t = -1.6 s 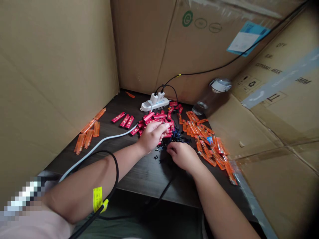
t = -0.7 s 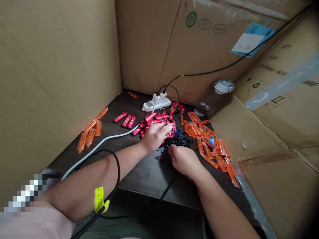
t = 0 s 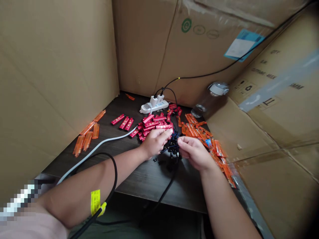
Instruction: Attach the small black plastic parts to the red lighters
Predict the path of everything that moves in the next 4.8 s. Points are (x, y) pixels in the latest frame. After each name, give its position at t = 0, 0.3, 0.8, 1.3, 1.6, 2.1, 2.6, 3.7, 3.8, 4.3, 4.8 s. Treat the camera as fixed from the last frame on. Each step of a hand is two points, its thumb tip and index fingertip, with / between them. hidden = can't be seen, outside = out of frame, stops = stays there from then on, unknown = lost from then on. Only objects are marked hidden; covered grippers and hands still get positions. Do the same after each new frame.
red lighter: (163, 140) (165, 138) (165, 137) (165, 141) (166, 142) (166, 145) stops
small black plastic part: hidden hidden hidden (176, 141) (176, 142) hidden hidden (176, 148) (176, 148) (175, 147) hidden
left hand: (173, 129)/(169, 139) (183, 143)/(175, 144) (180, 141)/(174, 145) (179, 145)/(174, 148) (179, 146)/(175, 148) (182, 151)/(176, 150) (182, 154)/(176, 153) (178, 154)/(172, 154) (178, 154)/(172, 154) (176, 153)/(170, 155) (178, 151)/(174, 154)
right hand: (176, 141)/(179, 147) (180, 137)/(187, 144) (176, 140)/(179, 144) (179, 140)/(178, 140) (180, 141)/(177, 142) (183, 139)/(182, 144) (186, 143)/(185, 146) (179, 149)/(179, 150) (178, 148)/(178, 149) (178, 147)/(177, 149) (182, 144)/(182, 144)

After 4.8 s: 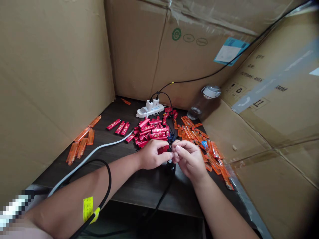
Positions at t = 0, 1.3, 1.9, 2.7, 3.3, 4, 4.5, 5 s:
red lighter: (163, 150) hidden hidden (164, 150) (167, 151) (165, 155) (164, 158) (154, 137)
small black plastic part: hidden hidden (168, 147) (174, 144) (173, 151) (171, 155) (169, 158) hidden
left hand: (173, 155)/(170, 158) (169, 140)/(163, 149) (170, 141)/(163, 150) (174, 150)/(167, 157) (176, 156)/(170, 163) (175, 163)/(169, 167) (174, 166)/(162, 167) (170, 140)/(162, 149)
right hand: (176, 148)/(176, 148) (153, 167)/(152, 160) (168, 148)/(170, 151) (179, 145)/(178, 140) (176, 153)/(175, 151) (174, 157)/(174, 155) (172, 160)/(173, 157) (176, 145)/(177, 148)

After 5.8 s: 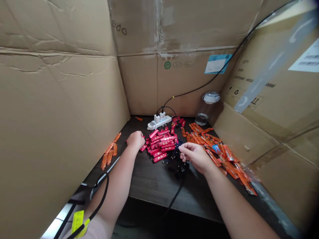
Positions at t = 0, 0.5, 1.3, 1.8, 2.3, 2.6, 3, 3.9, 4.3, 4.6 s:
red lighter: hidden hidden (150, 124) (164, 132) (159, 140) (162, 143) (164, 146) (163, 145) (168, 142) (172, 146)
small black plastic part: hidden hidden hidden hidden hidden hidden (172, 152) (175, 147) (181, 144) (182, 144)
left hand: (143, 138)/(143, 138) (147, 133)/(147, 133) (151, 128)/(151, 130) (165, 137)/(165, 134) (169, 143)/(165, 145) (172, 141)/(169, 151) (172, 146)/(169, 153) (175, 146)/(173, 154) (171, 143)/(174, 138) (175, 147)/(178, 145)
right hand: (178, 147)/(181, 151) (177, 147)/(180, 152) (178, 147)/(182, 152) (174, 161)/(172, 161) (172, 163)/(170, 163) (172, 163)/(170, 162) (175, 153)/(173, 153) (176, 149)/(176, 148) (182, 144)/(183, 143) (183, 144)/(184, 142)

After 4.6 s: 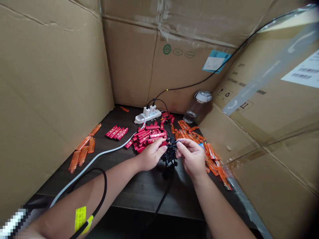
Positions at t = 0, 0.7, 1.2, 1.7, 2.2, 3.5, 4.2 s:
red lighter: (163, 144) (164, 147) (164, 146) (164, 148) (165, 149) (148, 133) (152, 137)
left hand: (167, 146)/(169, 144) (168, 151)/(168, 144) (167, 149)/(171, 145) (171, 152)/(172, 145) (172, 154)/(173, 147) (156, 131)/(154, 133) (159, 136)/(158, 136)
right hand: (177, 143)/(177, 141) (172, 147)/(172, 146) (172, 147)/(171, 148) (174, 148)/(173, 150) (175, 153)/(172, 149) (163, 165)/(161, 165) (160, 167)/(159, 167)

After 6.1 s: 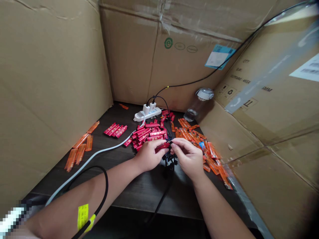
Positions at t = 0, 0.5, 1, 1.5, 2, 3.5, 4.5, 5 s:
red lighter: (162, 146) (163, 146) (157, 145) (151, 143) (155, 143) (159, 154) stops
left hand: (168, 149)/(169, 144) (171, 149)/(171, 148) (162, 132)/(157, 144) (155, 131)/(157, 144) (158, 131)/(159, 144) (167, 140)/(166, 159) stops
right hand: (173, 145)/(171, 144) (172, 147)/(170, 145) (163, 159)/(162, 159) (163, 163)/(163, 166) (162, 167)/(162, 166) (173, 149)/(169, 147) (169, 151)/(171, 147) (169, 152)/(171, 146)

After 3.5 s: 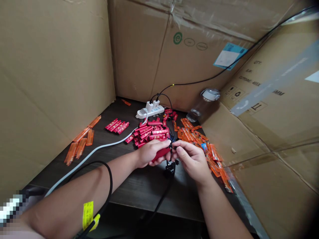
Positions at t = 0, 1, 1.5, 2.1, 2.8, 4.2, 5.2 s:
left hand: (170, 139)/(169, 158) (171, 140)/(169, 157) (171, 140)/(169, 157) (173, 143)/(169, 159) (173, 140)/(166, 155) (126, 127)/(126, 124) (155, 138)/(155, 138)
right hand: (177, 149)/(172, 146) (172, 151)/(175, 146) (172, 151)/(174, 145) (170, 150)/(174, 151) (170, 150)/(170, 149) (174, 143)/(172, 144) (170, 145)/(168, 146)

